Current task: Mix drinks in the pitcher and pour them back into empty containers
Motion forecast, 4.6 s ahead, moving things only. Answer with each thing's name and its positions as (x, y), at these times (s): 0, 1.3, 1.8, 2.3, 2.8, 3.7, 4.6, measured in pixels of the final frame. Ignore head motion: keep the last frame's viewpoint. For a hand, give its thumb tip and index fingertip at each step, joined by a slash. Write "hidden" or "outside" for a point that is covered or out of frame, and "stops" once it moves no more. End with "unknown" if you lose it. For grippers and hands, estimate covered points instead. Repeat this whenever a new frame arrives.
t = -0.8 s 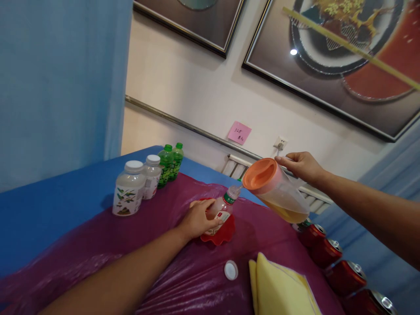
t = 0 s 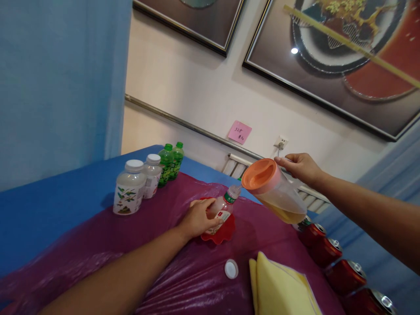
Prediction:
clear pitcher with orange lid: (274, 191) hidden (275, 204) stops
white bottle cap: (231, 269) (231, 269) (225, 256) (227, 240) (244, 188) (236, 194) (236, 193)

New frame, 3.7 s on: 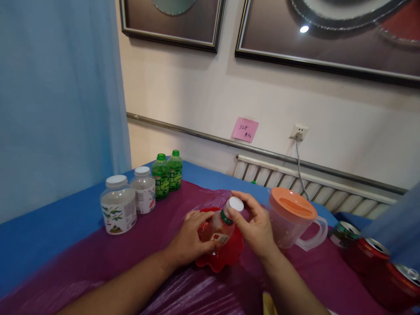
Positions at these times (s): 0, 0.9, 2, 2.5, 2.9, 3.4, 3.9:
white bottle cap: (235, 206) (234, 205) (231, 205) (233, 205) (235, 207) (233, 207) (225, 197)
left hand: (220, 243)/(219, 217) (221, 241)/(219, 217) (220, 241)/(218, 215) (218, 241)/(217, 216) (220, 242)/(218, 216) (219, 243)/(217, 217) (218, 235)/(211, 210)
right hand: (229, 209)/(231, 195) (243, 208)/(240, 189) (236, 209)/(242, 193) (239, 209)/(241, 193) (234, 210)/(242, 192) (234, 211)/(241, 197) (216, 221)/(230, 193)

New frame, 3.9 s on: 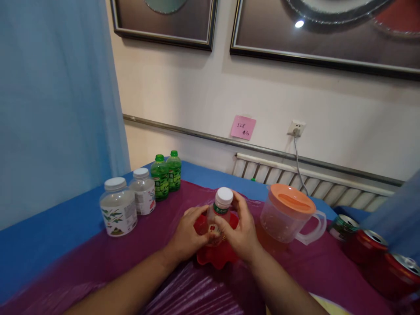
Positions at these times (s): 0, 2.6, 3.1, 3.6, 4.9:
clear bottle with green neck band: (219, 220) (329, 212) stops
white bottle cap: (224, 195) (343, 194) stops
clear bottle with leaf-print label: (119, 209) (119, 209) (119, 209) (181, 193) (211, 206)
white bottle cap: (115, 183) (115, 183) (115, 183) (214, 193) (237, 212)
left hand: (218, 233)/(211, 208) (214, 227)/(218, 220) unknown
right hand: (216, 219)/(229, 192) (269, 309)/(270, 277) (104, 203)/(100, 184) (205, 195)/(212, 185) (238, 215)/(237, 209)

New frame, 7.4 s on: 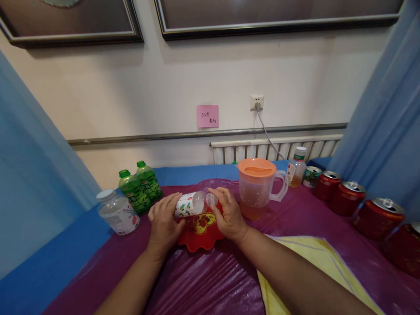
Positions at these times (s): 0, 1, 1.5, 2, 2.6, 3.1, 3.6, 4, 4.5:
clear pitcher with orange lid: (256, 188) (256, 188) (256, 188) (256, 188) (255, 189) (252, 178) (235, 170) stops
clear bottle with leaf-print label: (190, 205) (188, 202) (184, 200) (193, 205) (195, 207) (201, 210) (201, 212) stops
white bottle cap: (211, 199) (219, 197) (212, 207) (221, 233) (233, 268) stops
left hand: (182, 216)/(182, 196) (185, 213)/(179, 195) (190, 213)/(182, 204) (198, 218)/(189, 205) (199, 222)/(192, 210) (202, 227)/(194, 208) (204, 230)/(197, 211) stops
right hand: (213, 206)/(209, 190) (215, 201)/(215, 191) (205, 212)/(215, 209) unknown

